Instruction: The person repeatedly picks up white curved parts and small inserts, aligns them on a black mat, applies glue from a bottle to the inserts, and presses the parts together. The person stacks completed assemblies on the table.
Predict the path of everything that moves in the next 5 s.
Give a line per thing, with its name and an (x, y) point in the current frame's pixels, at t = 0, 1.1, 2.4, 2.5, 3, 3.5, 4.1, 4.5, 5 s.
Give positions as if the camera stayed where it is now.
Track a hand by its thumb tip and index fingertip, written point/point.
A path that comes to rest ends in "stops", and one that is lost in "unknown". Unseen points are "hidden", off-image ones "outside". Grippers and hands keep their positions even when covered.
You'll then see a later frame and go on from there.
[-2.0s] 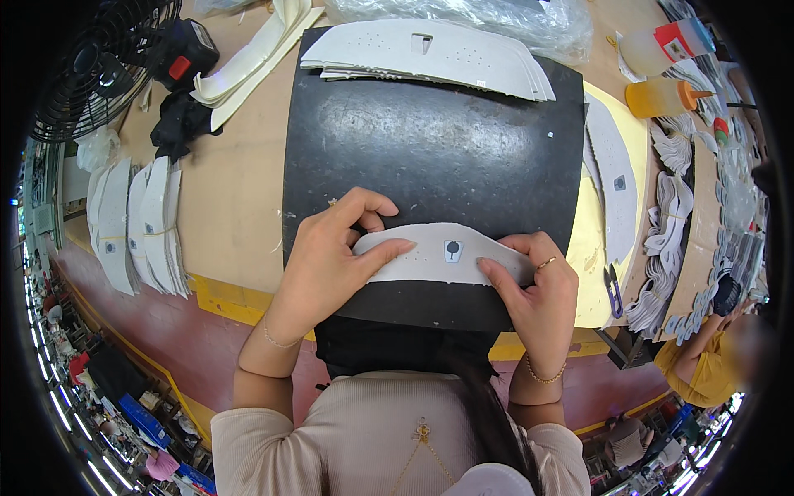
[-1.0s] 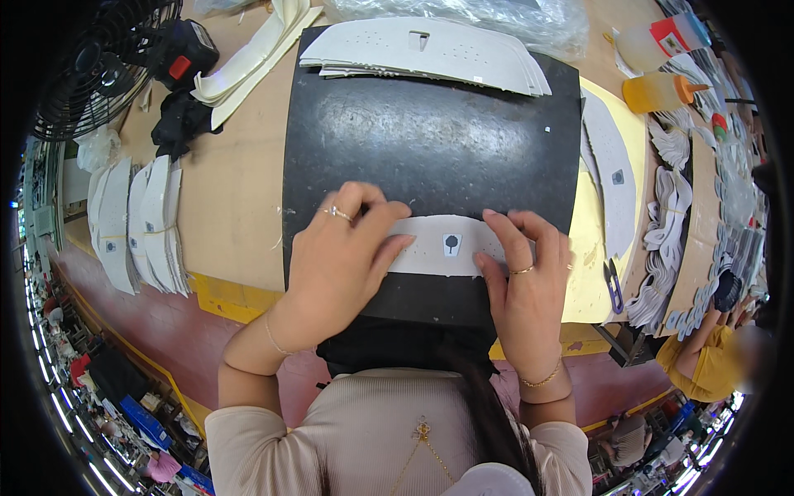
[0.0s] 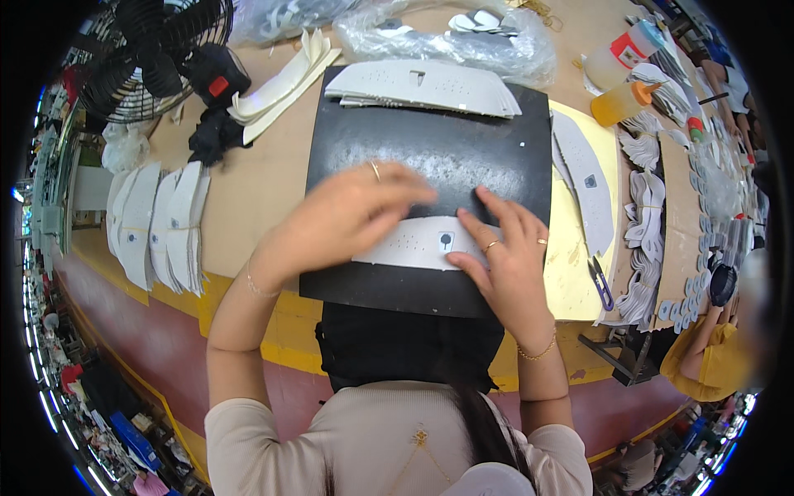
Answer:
white curved part: (435, 242) (589, 181) stops
white curved part: (419, 83) (426, 87) (443, 376) (443, 373) (439, 314) (440, 308) (445, 264) stops
small insert with tree logo: (447, 242) (596, 182) stops
small insert with tree logo: hidden (659, 308) (450, 259) (441, 253) stops
left hand: (394, 213)/(426, 197) (355, 74)/(355, 57) (402, 386)/(441, 384) (404, 384)/(443, 384) (411, 308)/(418, 297) (411, 298)/(415, 287) (414, 255)/(401, 230) stops
right hand: (462, 253)/(466, 214) (650, 313)/(663, 313) (449, 256)/(444, 241) (440, 251)/(432, 231) (485, 328)/(484, 311) (488, 312)/(485, 296) (497, 265)/(503, 259) stops

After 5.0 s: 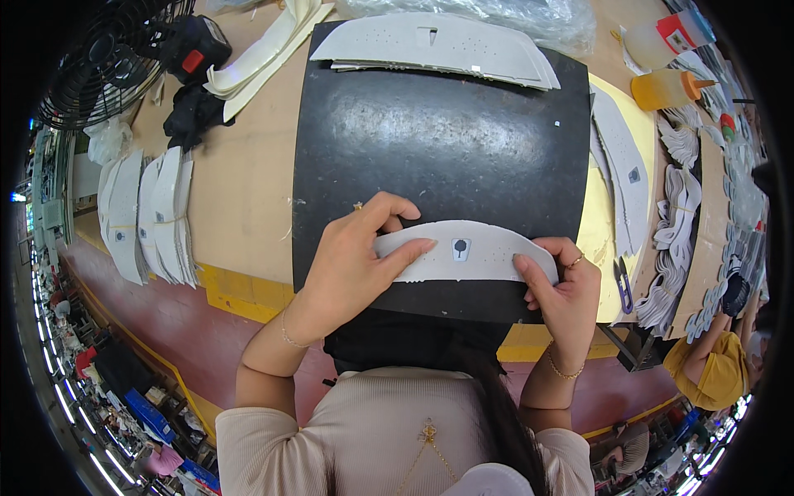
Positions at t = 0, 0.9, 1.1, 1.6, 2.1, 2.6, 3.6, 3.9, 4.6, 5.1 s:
white curved part: (459, 250) (459, 249) (460, 248) (460, 246) (458, 247) (450, 245) (632, 183) stops
white curved part: (432, 43) (432, 43) (432, 43) (432, 43) (432, 43) (432, 43) (357, 129) (435, 370) (421, 371) (451, 313)
small insert with tree logo: (460, 249) (460, 249) (460, 249) (460, 249) (460, 249) (464, 247) (639, 185) stops
small insert with tree logo: hidden hidden hidden hidden hidden hidden (692, 321) (652, 310) (449, 257) (449, 257)
left hand: (427, 245)/(410, 216) (427, 242)/(412, 219) (421, 246)/(412, 228) (428, 275)/(443, 251) (430, 282)/(443, 261) (382, 40)/(367, 7) (330, 134)/(306, 126) (392, 425)/(409, 418) (400, 381)/(399, 371) (415, 312)/(404, 300)
right hand: (516, 255)/(527, 251) (517, 255)/(525, 245) (521, 253)/(533, 229) (493, 277)/(482, 244) (485, 277)/(471, 233) (484, 255)/(499, 237) (689, 319)/(689, 322) (624, 265)/(632, 271) (464, 390)/(455, 338) (496, 317)/(496, 300)

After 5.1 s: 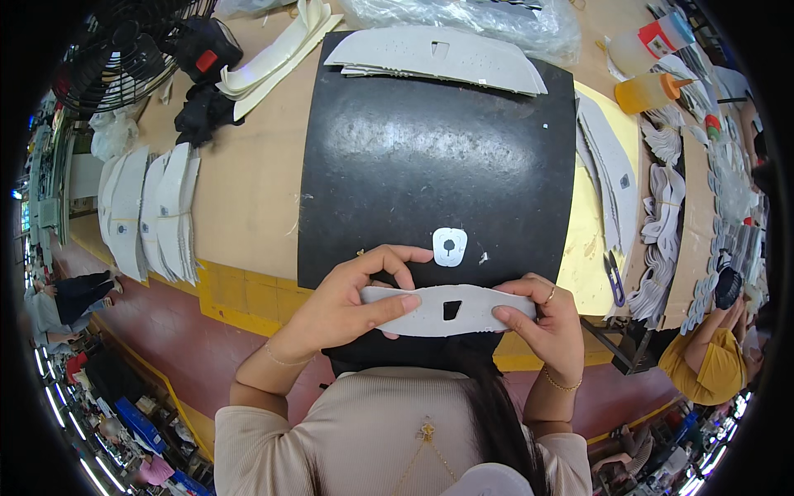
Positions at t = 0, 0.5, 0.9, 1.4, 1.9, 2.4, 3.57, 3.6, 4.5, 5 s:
white curved part: (449, 310) (450, 258) (450, 255) (450, 256) (450, 254) (450, 251) (445, 241) stops
left hand: (417, 302)/(406, 291) (416, 257)/(411, 243) (423, 262)/(413, 240) (424, 261)/(412, 240) (424, 258)/(415, 235) (416, 261)/(416, 236) (416, 307)/(438, 275) (417, 304)/(440, 271) (418, 289)/(442, 258) (414, 290)/(438, 259)
right hand: (494, 308)/(493, 293) (498, 265)/(509, 243) (498, 262)/(510, 241) (499, 260)/(509, 241) (498, 259)/(508, 240) (500, 262)/(493, 233) (472, 282)/(449, 246) (472, 280)/(451, 244) (466, 271)/(450, 234) (463, 272)/(447, 234)

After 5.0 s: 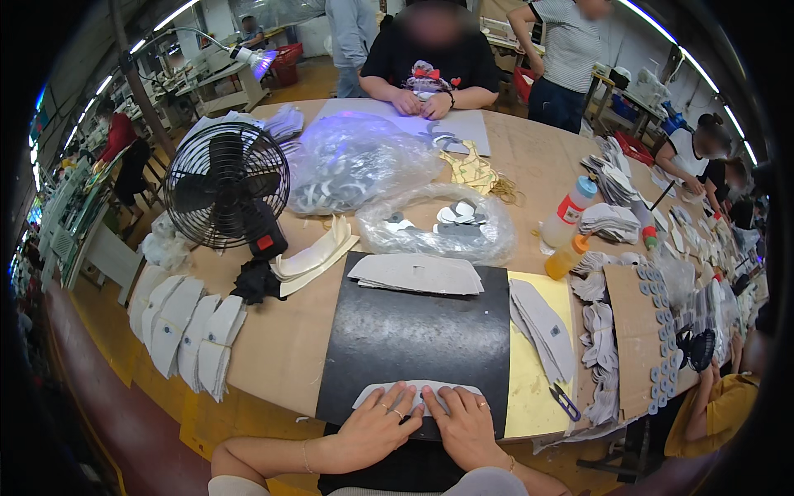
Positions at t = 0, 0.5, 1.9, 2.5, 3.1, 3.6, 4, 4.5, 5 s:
left hand: (403, 432)/(421, 408) (394, 423)/(412, 405) (398, 423)/(415, 405) (398, 423)/(414, 406) (399, 423)/(415, 405) (398, 422)/(413, 405) (412, 430)/(427, 399) (416, 437)/(429, 400) (417, 446)/(427, 398)
right hand: (439, 416)/(426, 391) (546, 395)/(564, 348) (703, 368)/(701, 374) (702, 369)/(701, 373) (702, 369)/(701, 374) (702, 370)/(701, 375) (706, 369)/(704, 374) (707, 368)/(706, 367) (602, 358)/(611, 328)

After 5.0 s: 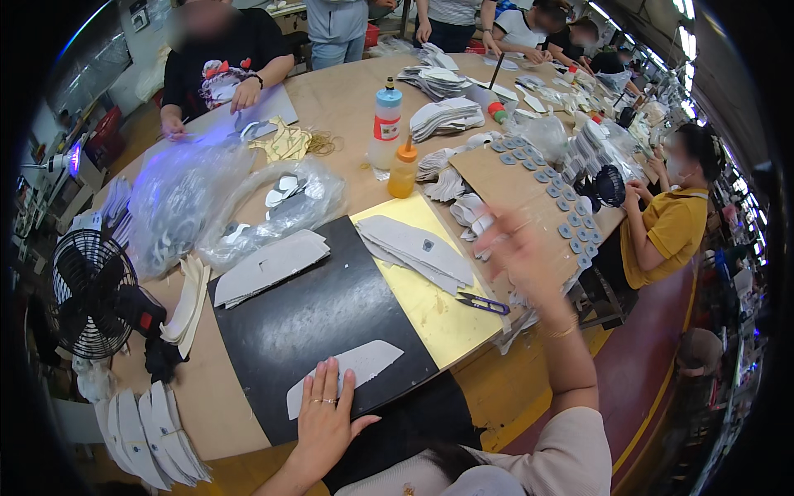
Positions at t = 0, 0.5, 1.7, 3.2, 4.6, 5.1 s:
white curved part: (347, 373) (338, 383) (399, 245) stops
white curved part: (269, 265) (269, 265) (271, 262) (308, 424) (340, 316) (340, 316)
small insert with tree logo: (340, 376) (342, 379) (423, 248) stops
small insert with tree logo: hidden hidden (583, 263) (329, 388) (338, 392) (337, 393)
left hand: (375, 419)/(349, 374) (295, 399)/(263, 362) (243, 279)/(230, 270) (286, 459)/(285, 445) (338, 400)/(308, 370) (338, 392)/(331, 389)
right hand: (488, 250)/(482, 216) (367, 387)/(355, 359) (585, 253)/(590, 268) (353, 373)/(341, 353) (397, 276)/(395, 250) (379, 128)/(372, 116)

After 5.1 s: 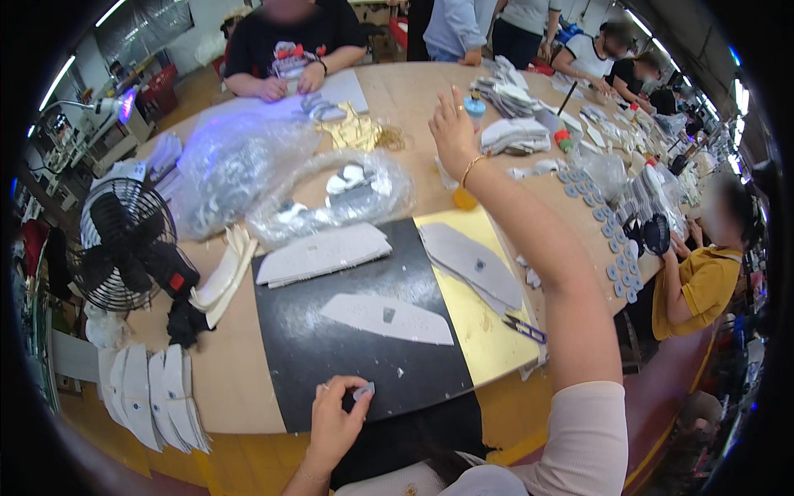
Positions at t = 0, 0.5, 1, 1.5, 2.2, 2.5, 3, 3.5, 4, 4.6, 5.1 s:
small insert with tree logo: (363, 392) (348, 376) (355, 373) (351, 377) (355, 370) (358, 370) (376, 365) (392, 353) (417, 351) stops
glue bottle with red label and blue cap: (466, 134) (442, 40) (491, 233) (508, 231) (538, 270) (547, 275) (522, 277) (520, 237) (512, 221) (515, 221) (519, 228)
left hand: (365, 392)/(359, 387) (351, 379)/(354, 367) (354, 381)/(360, 366) (352, 381)/(358, 370) (355, 376)/(362, 366) (358, 376)/(366, 368) (372, 372)/(383, 364) (383, 357)/(392, 358) (404, 353)/(412, 354) (411, 353)/(419, 354) (411, 353)/(416, 356)
right hand: (448, 135)/(443, 121) (461, 60)/(470, 33) (445, 281)/(453, 239) (457, 274)/(474, 234) (473, 297)/(484, 243) (497, 310)/(500, 255) (544, 334)/(484, 254) (573, 224)/(498, 197) (558, 198)/(498, 184) (560, 203)/(497, 182) (567, 217)/(496, 186)

